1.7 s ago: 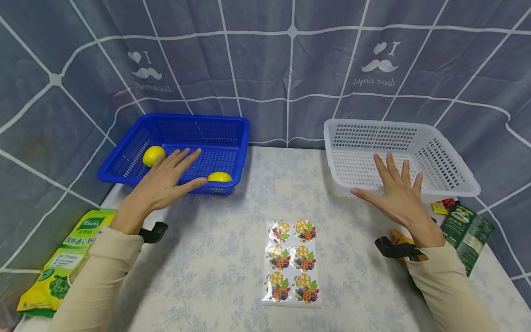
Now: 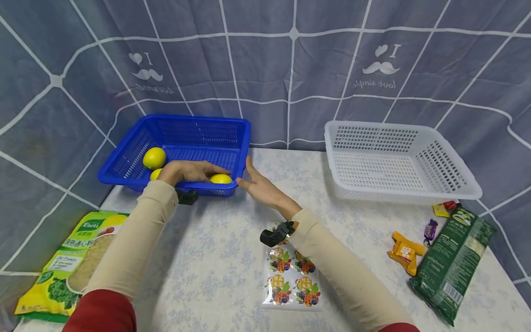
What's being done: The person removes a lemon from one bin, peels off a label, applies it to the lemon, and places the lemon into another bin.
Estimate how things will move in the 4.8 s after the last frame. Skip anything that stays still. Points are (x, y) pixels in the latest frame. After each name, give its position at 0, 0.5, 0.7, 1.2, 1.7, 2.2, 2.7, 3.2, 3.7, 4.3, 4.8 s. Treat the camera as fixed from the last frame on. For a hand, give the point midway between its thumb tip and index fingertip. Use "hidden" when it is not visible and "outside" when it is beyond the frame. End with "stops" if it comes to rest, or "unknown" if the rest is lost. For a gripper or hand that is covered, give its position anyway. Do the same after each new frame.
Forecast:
yellow lemon: (221, 180) (211, 170) (208, 159) (244, 160) (285, 164) (293, 183) (296, 188) (295, 189) stops
sheet of fruit stickers: (293, 267) (293, 267) (293, 267) (293, 267) (293, 267) (293, 267) (293, 267) (293, 265) (294, 255) (298, 215) (300, 218)
round fruit sticker: (281, 234) (281, 234) (281, 234) (281, 234) (281, 234) (281, 234) (281, 234) (281, 234) (282, 226) (284, 202) (285, 201)
round fruit sticker: (306, 234) (306, 234) (306, 234) (306, 234) (306, 234) (306, 234) (306, 234) (305, 232) (308, 225) (316, 200) (318, 201)
left hand: (218, 179) (212, 168) (208, 157) (245, 157) (279, 159) (285, 179) (288, 186) (289, 185) (288, 181) (286, 191) (284, 190)
right hand: (240, 166) (243, 165) (248, 163) (258, 160) (281, 161) (289, 180) (297, 184) (300, 229) (303, 224) (316, 205) (318, 204)

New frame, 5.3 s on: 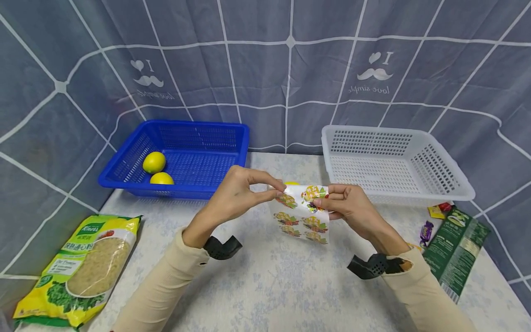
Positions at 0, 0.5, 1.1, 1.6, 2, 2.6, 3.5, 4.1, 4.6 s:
yellow lemon: (291, 184) (291, 184) (291, 184) (288, 194) (286, 195) (287, 196) (287, 196) (290, 194) (305, 195)
sheet of fruit stickers: (302, 215) (293, 245) (293, 262) stops
round fruit sticker: (286, 199) (289, 190) (288, 188) (291, 189) (290, 191) (293, 195) (292, 195) (292, 196) (297, 198)
round fruit sticker: (314, 196) (304, 211) (306, 231) stops
left hand: (280, 193) (278, 185) (274, 185) (278, 185) (277, 189) (281, 189) (282, 189) (281, 188) (291, 200)
right hand: (316, 202) (304, 216) (308, 223) (290, 189) (285, 196) stops

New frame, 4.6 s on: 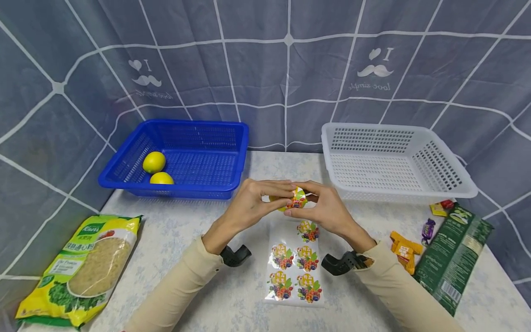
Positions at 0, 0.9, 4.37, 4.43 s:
yellow lemon: (292, 198) (289, 197) (360, 185) (360, 185)
left hand: (290, 199) (293, 199) (357, 184) (356, 185)
right hand: (284, 197) (286, 200) (463, 182) (463, 182)

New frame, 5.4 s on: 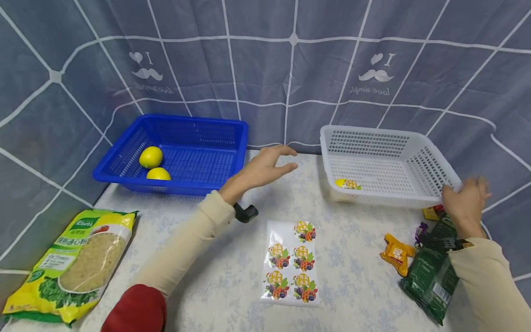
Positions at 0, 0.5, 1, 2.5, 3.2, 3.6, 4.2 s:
yellow lemon: (158, 175) (158, 175) (159, 176) (172, 153) (242, 166) (263, 175) (285, 181)
left hand: (292, 159) (174, 156) (155, 171) (173, 152) (242, 166) (264, 175) (278, 179)

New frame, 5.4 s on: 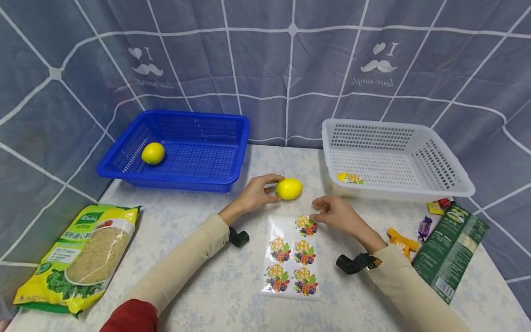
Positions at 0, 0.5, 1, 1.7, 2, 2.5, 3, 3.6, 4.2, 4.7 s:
yellow lemon: (289, 189) (289, 188) (289, 188) (289, 188) (289, 188) (289, 188) (291, 193) (286, 204) (287, 206) (291, 207)
sheet of fruit stickers: (292, 255) (291, 255) (282, 236) (285, 250) (289, 258) stops
round fruit sticker: (306, 225) (306, 224) (299, 204) (295, 194) (290, 193) (288, 196) (287, 198) (289, 200) stops
left hand: (280, 190) (281, 178) (293, 195) (287, 188) (284, 187) (285, 188) (285, 190) (287, 189) (288, 192) (289, 195)
right hand: (308, 211) (307, 228) (303, 210) (301, 226) (305, 234) (296, 184) (286, 194) (284, 202) stops

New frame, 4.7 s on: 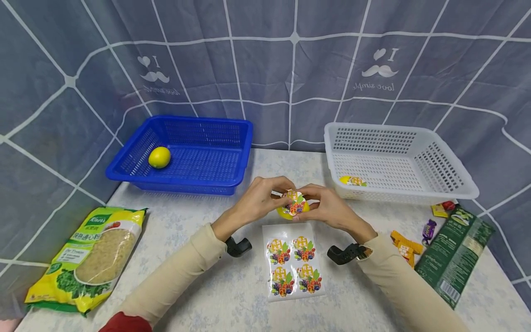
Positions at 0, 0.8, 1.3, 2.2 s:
right hand: (289, 207) (291, 207) (294, 204) (412, 163)

